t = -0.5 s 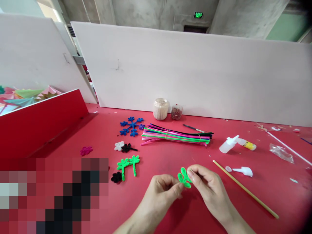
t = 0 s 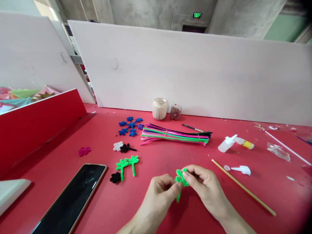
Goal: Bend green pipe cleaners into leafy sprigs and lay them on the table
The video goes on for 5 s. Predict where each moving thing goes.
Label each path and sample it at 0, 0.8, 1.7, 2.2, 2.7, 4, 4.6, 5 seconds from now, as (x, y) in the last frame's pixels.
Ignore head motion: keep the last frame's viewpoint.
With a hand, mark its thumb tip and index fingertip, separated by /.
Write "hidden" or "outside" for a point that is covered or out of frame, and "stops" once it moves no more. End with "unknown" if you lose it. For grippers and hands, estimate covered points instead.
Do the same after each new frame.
green pipe cleaner leafy sprig: (181, 182) (179, 187) (179, 183) (184, 189) (185, 183) (176, 182) (178, 184) (178, 184)
left hand: (185, 182)/(183, 197) (179, 176)/(179, 178) (184, 179)/(184, 193) (188, 185)/(185, 201) (178, 177)/(183, 194) (178, 178)/(178, 187) (179, 178)/(179, 190) (176, 175)/(177, 188)
right hand: (184, 173)/(181, 178) (182, 178)/(186, 188) (184, 175)/(188, 187) (184, 174)/(190, 186) (188, 170)/(189, 180) (182, 177)/(189, 189) (182, 174)/(188, 186) (183, 174)/(186, 186)

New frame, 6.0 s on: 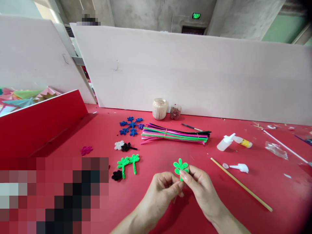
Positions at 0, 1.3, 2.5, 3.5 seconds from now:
green pipe cleaner leafy sprig: (181, 173) (153, 163) (142, 160) (142, 160)
left hand: (185, 182)/(184, 193) (153, 169)/(152, 180) (143, 178)/(147, 173) (142, 170)/(145, 164)
right hand: (182, 171)/(184, 182) (182, 170)/(180, 168) (177, 177)/(174, 177) (176, 179)/(173, 178)

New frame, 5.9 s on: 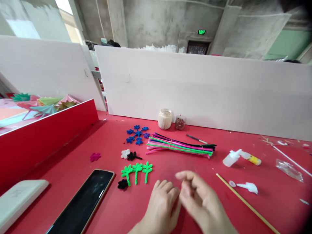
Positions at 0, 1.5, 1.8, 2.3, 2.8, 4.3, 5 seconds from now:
long green pipe cleaner: hidden (175, 145) (187, 146) (266, 128) (245, 136) (196, 192) (175, 204)
left hand: (178, 195)/(180, 201) (190, 152)/(191, 142) (186, 149)/(186, 142) (186, 148)/(186, 142) (195, 146)/(194, 143) (192, 204)/(189, 217) (181, 192)/(177, 204)
right hand: (184, 197)/(179, 181) (207, 148)/(205, 152) (213, 142)/(214, 148) (311, 112)/(307, 120) outside/(304, 155) (210, 168)/(206, 164) (210, 183)/(207, 169)

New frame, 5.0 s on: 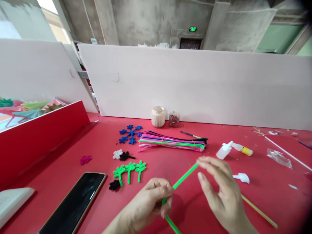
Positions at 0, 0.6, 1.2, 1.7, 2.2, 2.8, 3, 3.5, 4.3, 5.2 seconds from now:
long green pipe cleaner: (166, 201) (171, 168) (186, 166) (194, 157) (194, 156) (180, 145) (181, 147) (188, 161) (184, 163) (192, 171)
left hand: (173, 188)/(168, 201) (166, 173)/(168, 185) (176, 180)/(178, 195) (179, 188)/(185, 198) (181, 190)/(188, 204) (175, 181)/(177, 193) (179, 185)/(180, 199) (178, 184)/(184, 199) (181, 188)/(184, 201) (188, 196)/(186, 212)
right hand: (201, 177)/(197, 163) (188, 187)/(186, 197) (189, 166)/(188, 175) (198, 159)/(196, 164) (199, 159)/(197, 162) (181, 180)/(178, 187) (177, 185)/(177, 197) (182, 178)/(178, 183) (184, 177)/(182, 186) (198, 163)/(196, 165)

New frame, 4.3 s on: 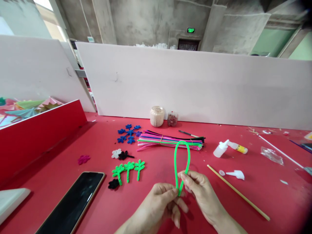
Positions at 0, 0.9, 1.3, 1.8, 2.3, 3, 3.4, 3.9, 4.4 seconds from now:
long green pipe cleaner: (182, 161) (190, 169) (194, 173) (187, 167) (176, 156) (173, 158) (172, 157) (185, 170) (187, 172)
left hand: (180, 186)/(183, 198) (186, 192)/(185, 208) (188, 194)/(186, 212) (187, 191)/(180, 207) (176, 177)/(176, 188) (170, 178)/(171, 193) (172, 179)/(171, 194) (182, 194)/(183, 209) (185, 196)/(181, 216)
right hand: (182, 174)/(180, 183) (196, 161)/(194, 163) (202, 151)/(202, 153) (193, 139)/(199, 148) (191, 135)/(183, 137) (168, 171)/(170, 180) (167, 171)/(169, 181) (188, 149)/(187, 151) (193, 144)/(196, 151)

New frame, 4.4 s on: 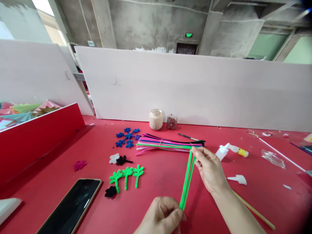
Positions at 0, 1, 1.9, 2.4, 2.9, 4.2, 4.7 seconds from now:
long green pipe cleaner: (188, 178) (190, 182) (192, 184) (193, 185) (192, 182) (178, 166) (187, 177)
left hand: (186, 205)/(182, 227) (184, 216)/outside (187, 218)/outside (186, 217)/outside (185, 213)/(190, 231) (177, 193)/(178, 211) (184, 204)/(189, 221)
right hand: (193, 149)/(196, 155) (198, 153)/(185, 154) (199, 152)/(194, 154) (200, 151)/(197, 153) (200, 150)/(199, 153) (174, 173)/(176, 184) (194, 148)/(191, 148)

